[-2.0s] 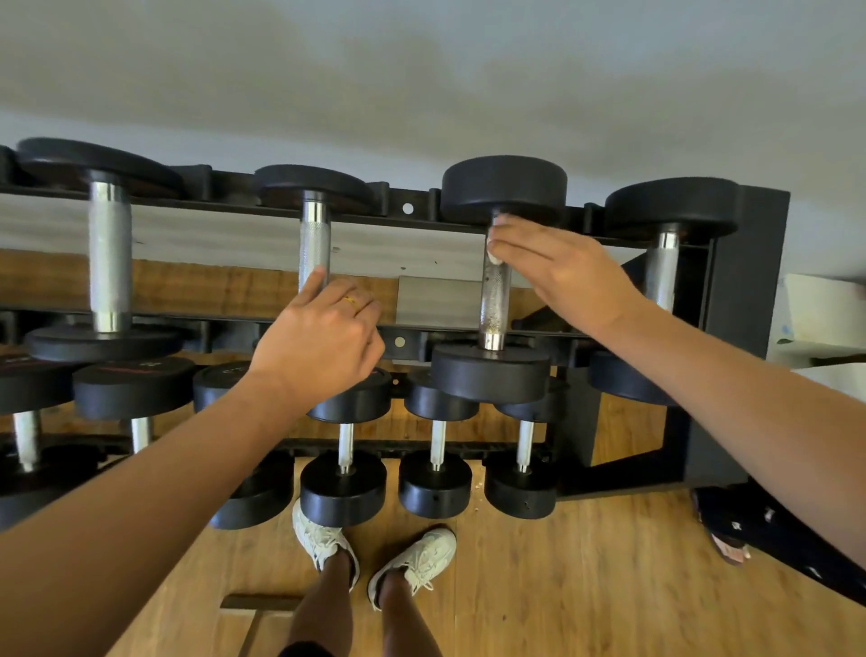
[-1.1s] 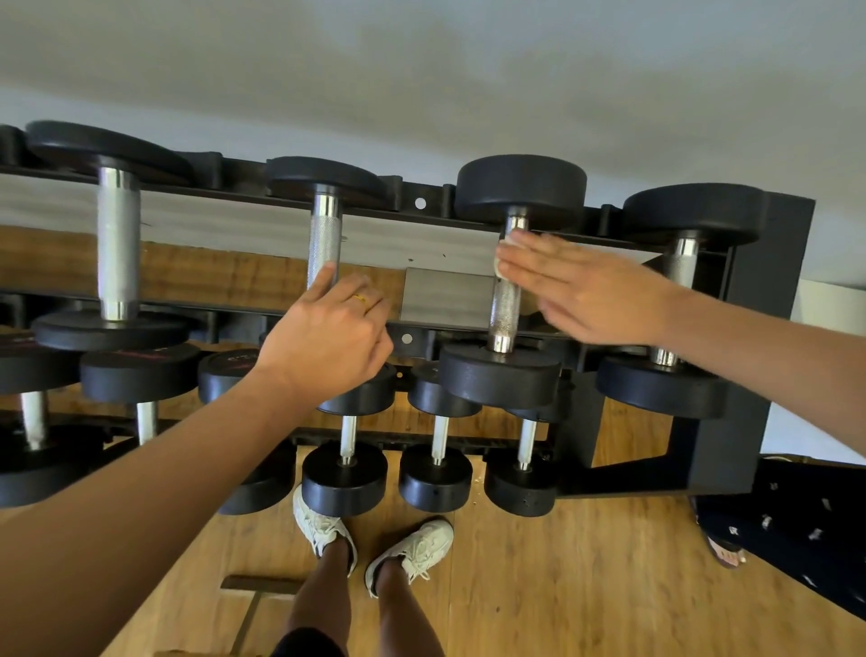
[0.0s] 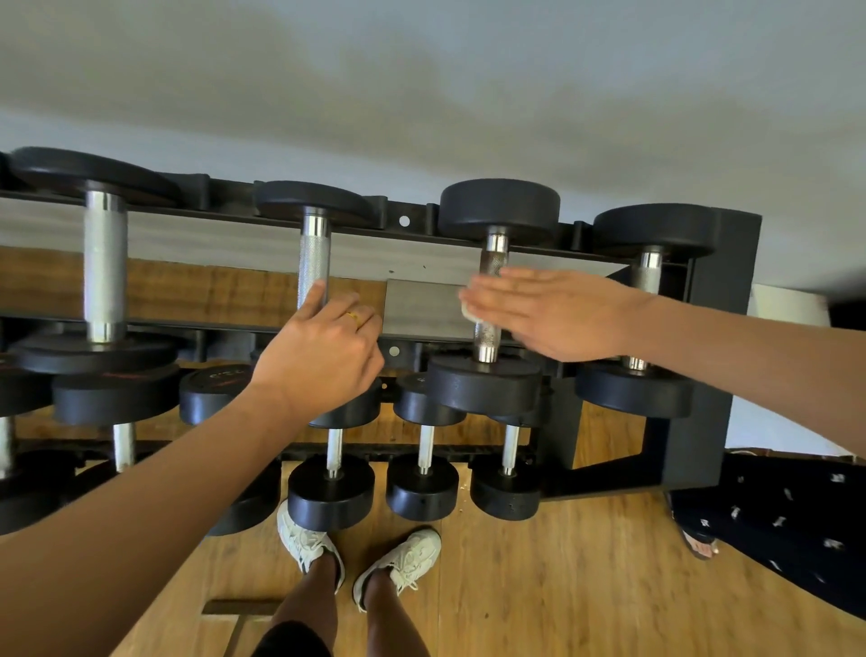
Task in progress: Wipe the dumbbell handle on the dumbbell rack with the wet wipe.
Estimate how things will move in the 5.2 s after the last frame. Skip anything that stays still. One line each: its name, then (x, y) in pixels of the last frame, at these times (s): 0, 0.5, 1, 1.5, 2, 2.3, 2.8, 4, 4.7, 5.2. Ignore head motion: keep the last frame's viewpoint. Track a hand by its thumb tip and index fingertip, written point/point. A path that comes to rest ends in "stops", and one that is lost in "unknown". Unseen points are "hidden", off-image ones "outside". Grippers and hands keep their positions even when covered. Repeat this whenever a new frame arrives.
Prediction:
small white wet wipe: (468, 310) (469, 289) (471, 264) (468, 321) (477, 262) (478, 296) (591, 286) (663, 276) stops
left hand: (370, 339)/(362, 325) (370, 344)/(364, 325) (376, 348)/(371, 324) (369, 345)/(362, 326) (374, 341)/(361, 327) (373, 342)/(363, 325) (521, 368)/(521, 340) (554, 379)/(546, 360) (559, 416)/(533, 388) (563, 411)/(536, 387)
right hand: (515, 324)/(470, 292) (475, 313)/(468, 260) (475, 314)/(467, 262) (497, 381)/(468, 339) (487, 326)/(472, 281) (500, 339)/(485, 310) (607, 300)/(610, 274) (662, 276)/(657, 271) (657, 267)/(660, 264) (659, 276)/(653, 269)

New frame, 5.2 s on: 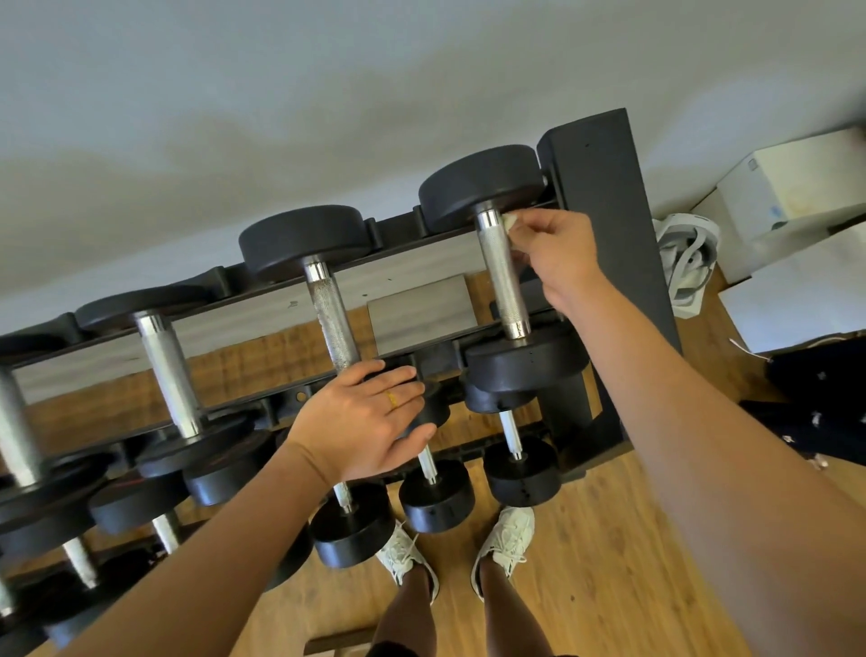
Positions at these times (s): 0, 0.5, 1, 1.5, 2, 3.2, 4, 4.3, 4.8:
small white wet wipe: (511, 222) (514, 246) (520, 263) (527, 291) (518, 216) (521, 302) (489, 221) (500, 268) (514, 314)
right hand: (513, 230)/(500, 226) (515, 241)/(507, 237) (517, 262)/(509, 253) (527, 293)/(517, 281) (521, 212)/(520, 207) (526, 306)/(522, 301) (500, 220)/(494, 213) (510, 263)/(508, 257) (524, 309)/(518, 309)

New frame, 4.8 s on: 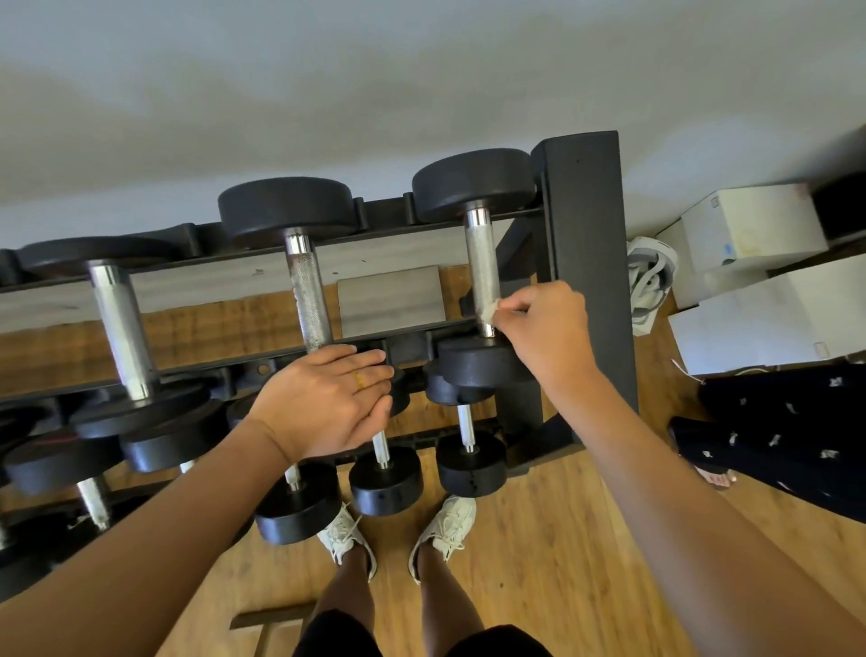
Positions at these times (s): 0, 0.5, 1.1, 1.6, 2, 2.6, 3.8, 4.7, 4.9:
small white wet wipe: (490, 313) (497, 312) (467, 235) (476, 275) (484, 326) (458, 243) hidden (463, 290) (465, 291)
left hand: (386, 392)/(386, 380) (389, 416)/(387, 371) (388, 410)/(387, 374) stops
right hand: (500, 310)/(495, 309) (506, 302)/(499, 301) (498, 270)/(469, 233) (529, 275)/(470, 260) (538, 306)/(482, 316) (533, 269)/(462, 250) (476, 354)/(462, 329) (464, 329)/(462, 295) (473, 325)/(468, 287)

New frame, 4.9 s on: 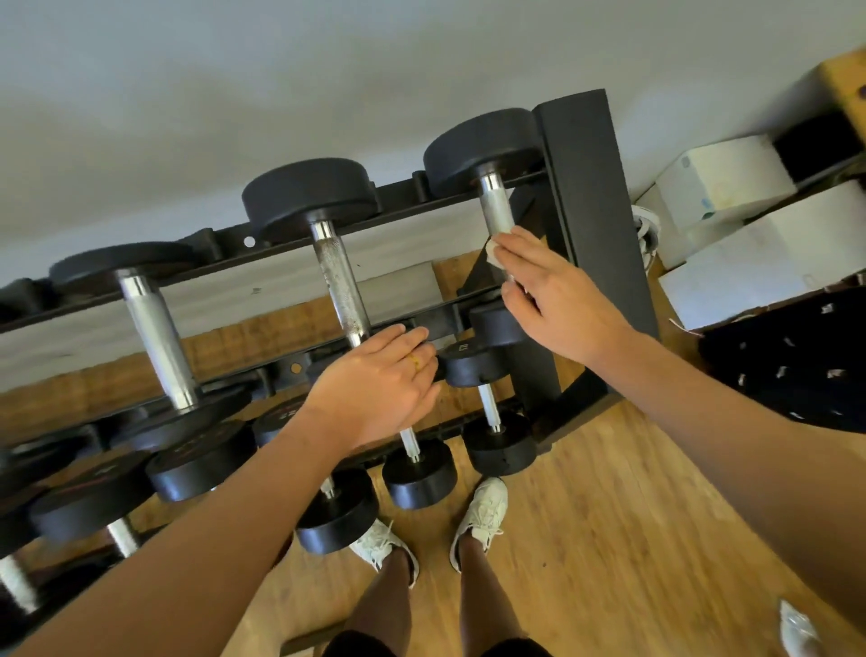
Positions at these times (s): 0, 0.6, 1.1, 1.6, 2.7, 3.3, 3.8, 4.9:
small white wet wipe: (492, 252) (498, 394) (486, 448) (433, 410) (474, 450) (500, 398) (500, 386) (497, 380)
left hand: (434, 378)/(426, 351) (416, 496)/(427, 472) (422, 483)/(422, 449) (374, 474)/(369, 442) (367, 543)/(368, 515) (425, 517)/(438, 493) (441, 506)/(452, 488) (441, 508)/(453, 490)
right hand: (506, 283)/(494, 249) (506, 408)/(505, 387) (491, 454)/(487, 444) (435, 416)/(434, 408) (479, 458)/(480, 444) (505, 400)/(505, 394) (504, 390)/(504, 382) (490, 377)/(493, 369)

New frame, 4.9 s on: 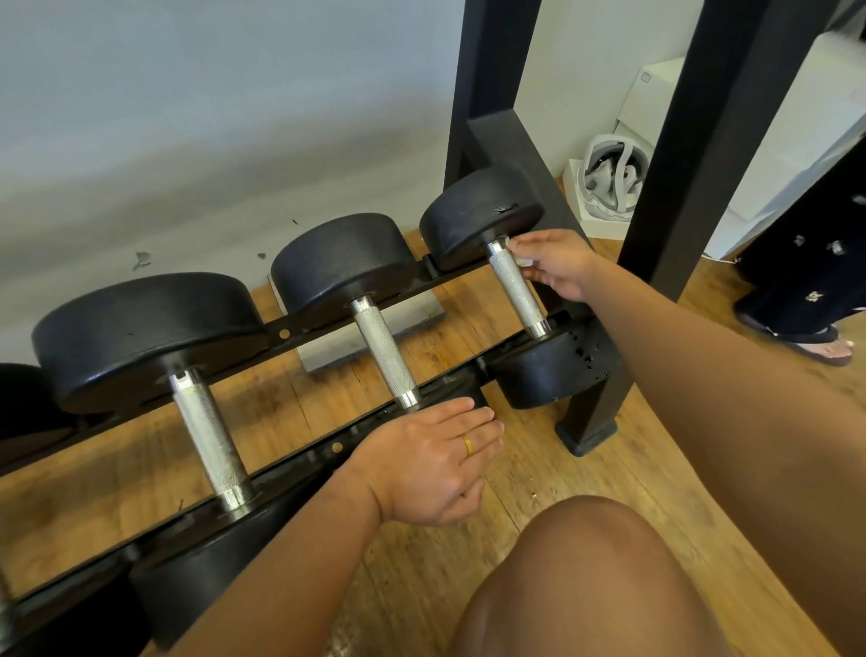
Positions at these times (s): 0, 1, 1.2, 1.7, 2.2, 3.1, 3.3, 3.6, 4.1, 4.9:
small white wet wipe: (520, 256) (517, 259) (522, 265) (524, 267) (535, 283) (531, 251) (509, 246) (514, 257) (525, 279) (536, 290)
right hand: (509, 246)/(509, 246) (511, 253)/(505, 250) (518, 262)/(509, 256) (521, 267)/(510, 261) (531, 282)/(524, 277) (537, 254)/(531, 250) (512, 250)/(508, 244) (518, 263)/(512, 256) (533, 282)/(526, 279) (552, 288)/(544, 290)

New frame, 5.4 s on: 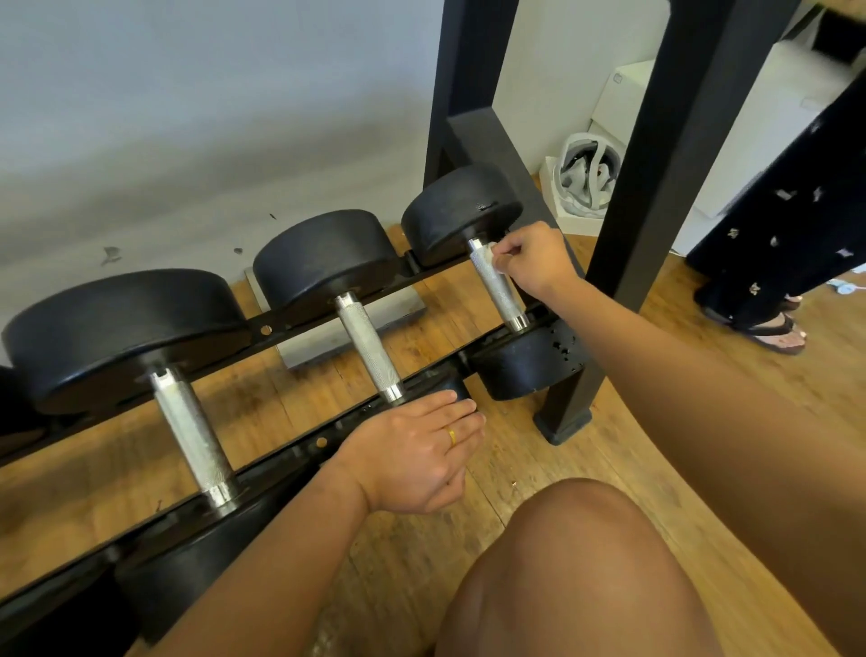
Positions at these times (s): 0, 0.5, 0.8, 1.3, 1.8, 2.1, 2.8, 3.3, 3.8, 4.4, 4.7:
small white wet wipe: (491, 253) (502, 277) (522, 313) (500, 267) (489, 250) (484, 250) (519, 310) (481, 246) (512, 304) (469, 250) (472, 275)
right hand: (499, 258)/(494, 257) (512, 281)/(507, 281) (532, 311)/(528, 314) (510, 270)/(505, 271) (499, 258)/(491, 258) (494, 252)/(489, 250) (522, 307)/(523, 308) (492, 249)/(486, 246) (515, 310)/(516, 304) (520, 269)/(481, 259) (514, 295)/(479, 285)

